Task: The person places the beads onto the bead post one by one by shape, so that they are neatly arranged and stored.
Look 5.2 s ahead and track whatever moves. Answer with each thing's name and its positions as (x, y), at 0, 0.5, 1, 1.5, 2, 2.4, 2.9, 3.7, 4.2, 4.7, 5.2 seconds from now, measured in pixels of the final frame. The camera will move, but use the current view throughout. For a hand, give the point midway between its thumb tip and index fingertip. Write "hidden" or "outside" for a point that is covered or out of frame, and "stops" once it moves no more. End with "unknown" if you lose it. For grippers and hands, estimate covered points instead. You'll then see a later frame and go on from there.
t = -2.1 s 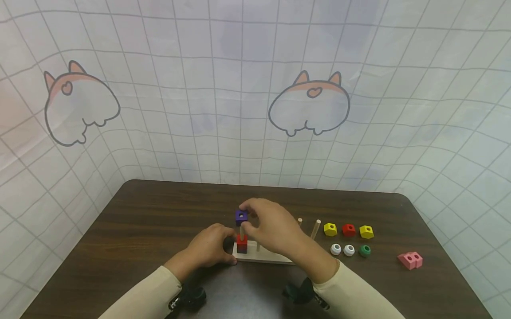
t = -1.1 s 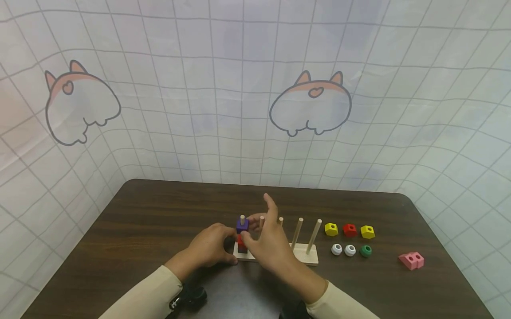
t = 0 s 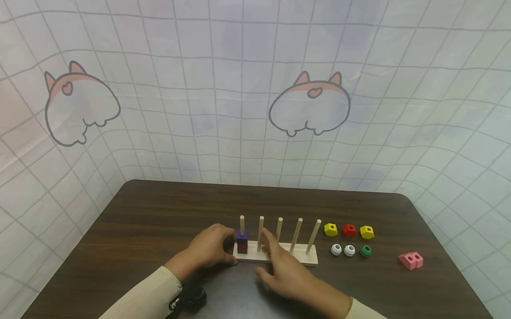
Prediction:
white round bead: (336, 250) (336, 250) (336, 250) (336, 250) (335, 247) (336, 233) (334, 217) (314, 209) (299, 210) (287, 211) (274, 213)
right hand: (259, 245) (291, 262) (321, 249) (331, 246) (329, 244) (331, 232) (330, 217) (310, 207) (296, 208) (284, 209) (271, 210)

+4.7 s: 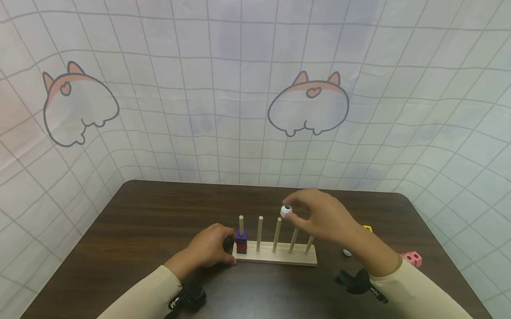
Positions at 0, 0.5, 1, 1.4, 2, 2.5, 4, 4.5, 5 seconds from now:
white round bead: (286, 211) (273, 213) (263, 213) (260, 217) (261, 225) (259, 238) (258, 248) stops
right hand: (284, 209) (271, 210) (262, 212) (258, 214) (263, 212) (266, 220) (273, 245) (293, 260) (320, 251)

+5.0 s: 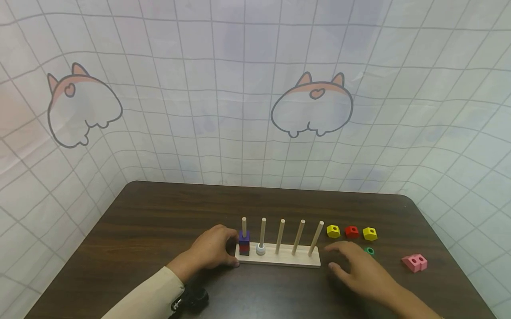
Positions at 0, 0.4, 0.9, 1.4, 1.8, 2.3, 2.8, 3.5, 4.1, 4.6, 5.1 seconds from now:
white round bead: (352, 253) (352, 253) (348, 252) (342, 252) (338, 242) (338, 226) (333, 214) (315, 212) (296, 212) (280, 213) (268, 214)
right hand: (324, 253) (341, 247) (341, 248) (335, 246) (334, 240) (333, 224) (327, 214) (311, 211) (292, 212) (278, 213) (266, 213)

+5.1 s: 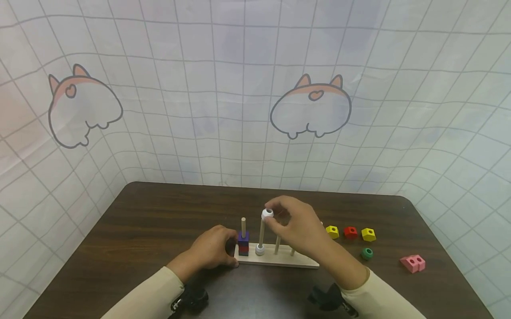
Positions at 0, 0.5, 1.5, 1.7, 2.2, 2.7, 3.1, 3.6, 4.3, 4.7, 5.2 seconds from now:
white round bead: (267, 214) (263, 218) (261, 240) stops
green round bead: (366, 253) (366, 253) (366, 253) (366, 253) (366, 253) (366, 253) (366, 253) (366, 253) (362, 255) (353, 236) (342, 217)
right hand: (265, 214) (261, 215) (268, 222) (267, 225) (268, 238) (282, 258) (309, 263) (348, 249) (353, 250) (347, 235) (335, 218)

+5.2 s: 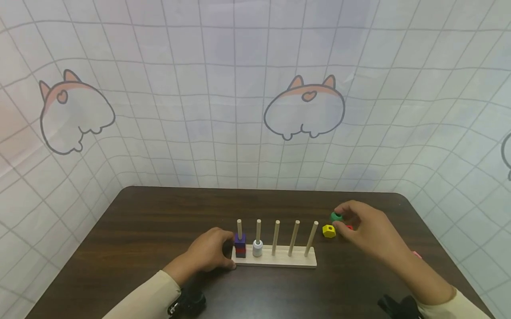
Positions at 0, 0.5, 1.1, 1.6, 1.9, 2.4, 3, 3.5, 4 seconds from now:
green round bead: (337, 217) (317, 210) (298, 211) (283, 214) (274, 216) (261, 216) (258, 222) (259, 232) (258, 238)
right hand: (331, 218) (313, 212) (295, 212) (280, 216) (272, 216) (260, 216) (257, 216) (263, 219) (264, 223)

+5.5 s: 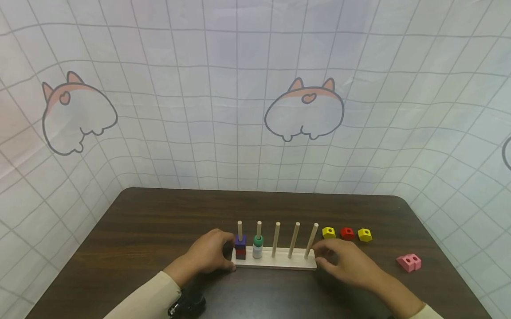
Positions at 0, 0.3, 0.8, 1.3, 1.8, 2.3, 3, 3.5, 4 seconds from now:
yellow polygonal bead: (329, 233) (329, 233) (328, 233) (327, 233) (322, 223) (317, 211) (299, 210) (286, 214) (278, 218)
right hand: (312, 253) (319, 243) (324, 230) (324, 229) (319, 219) (315, 208) (299, 208) (286, 212) (279, 215)

